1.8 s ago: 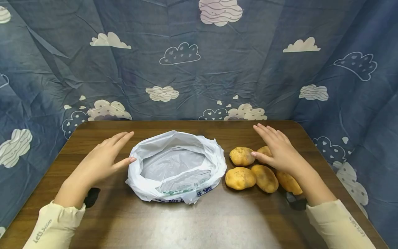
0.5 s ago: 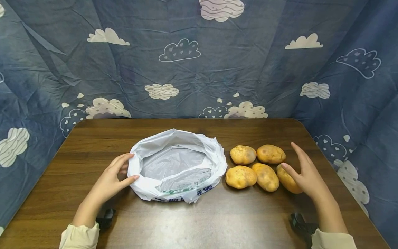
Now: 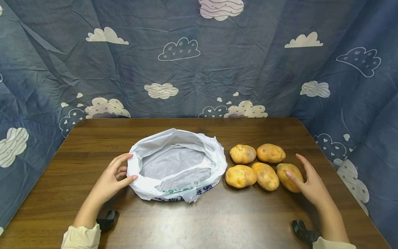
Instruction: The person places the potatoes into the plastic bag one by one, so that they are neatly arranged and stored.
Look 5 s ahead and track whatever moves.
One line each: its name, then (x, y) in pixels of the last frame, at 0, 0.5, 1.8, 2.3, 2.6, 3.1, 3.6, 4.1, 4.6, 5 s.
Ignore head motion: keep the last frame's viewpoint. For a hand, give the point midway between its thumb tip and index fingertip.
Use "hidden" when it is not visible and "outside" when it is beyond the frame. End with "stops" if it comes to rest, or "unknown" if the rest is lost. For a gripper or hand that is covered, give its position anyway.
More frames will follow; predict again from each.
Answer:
potato: (290, 178) (290, 178) (286, 165) (260, 152) (241, 148) (211, 147) (185, 150) (165, 153) (157, 157) (155, 160)
right hand: (296, 162) (296, 170) (291, 160) (267, 148) (246, 144) (216, 143) (189, 146) (168, 148) (161, 152) (160, 155)

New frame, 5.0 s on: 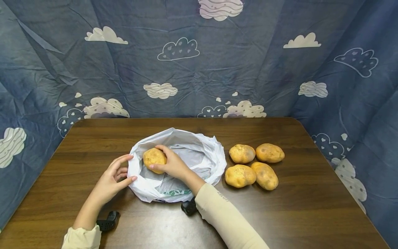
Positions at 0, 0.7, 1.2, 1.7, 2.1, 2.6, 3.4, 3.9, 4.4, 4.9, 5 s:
right hand: (159, 155) (162, 157) (162, 157) (166, 152) (173, 147) (195, 139) (228, 140) (250, 143) (268, 153) (274, 165) (274, 167)

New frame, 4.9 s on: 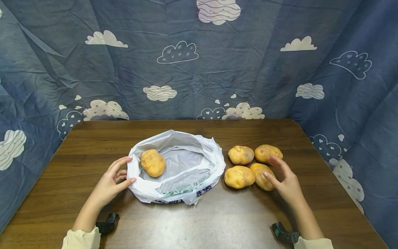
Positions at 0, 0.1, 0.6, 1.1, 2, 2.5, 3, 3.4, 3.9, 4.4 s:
potato: (263, 177) (263, 177) (264, 177) (264, 177) (264, 168) (252, 165) (230, 158) (206, 154) (188, 152) (176, 153)
right hand: (272, 165) (272, 167) (269, 171) (270, 171) (271, 165) (260, 163) (237, 156) (213, 152) (193, 149) (181, 148)

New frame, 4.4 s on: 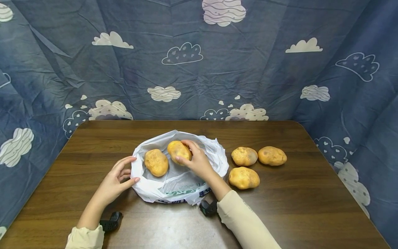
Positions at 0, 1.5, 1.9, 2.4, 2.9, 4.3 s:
right hand: (185, 149) (182, 151) (184, 150) (191, 149) (207, 149) (252, 166)

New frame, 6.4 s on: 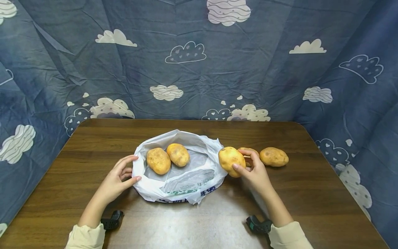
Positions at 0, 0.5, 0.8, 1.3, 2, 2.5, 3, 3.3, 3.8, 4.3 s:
potato: (232, 161) (215, 153) (201, 151) stops
right hand: (241, 158) (224, 150) (210, 147) (204, 145) (204, 144) (203, 146) (203, 146) (204, 146) (207, 147) (212, 144)

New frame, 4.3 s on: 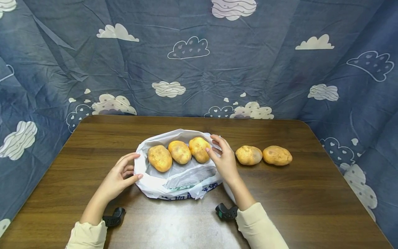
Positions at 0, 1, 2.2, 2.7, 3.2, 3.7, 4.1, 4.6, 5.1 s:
potato: (277, 156) (277, 156) (277, 156) (277, 156) (280, 155) (283, 149) (279, 144) (270, 140) (251, 139)
right hand: (214, 142) (247, 138) (286, 147) (287, 152) (290, 153) (293, 148) (290, 144) (282, 140) (263, 139)

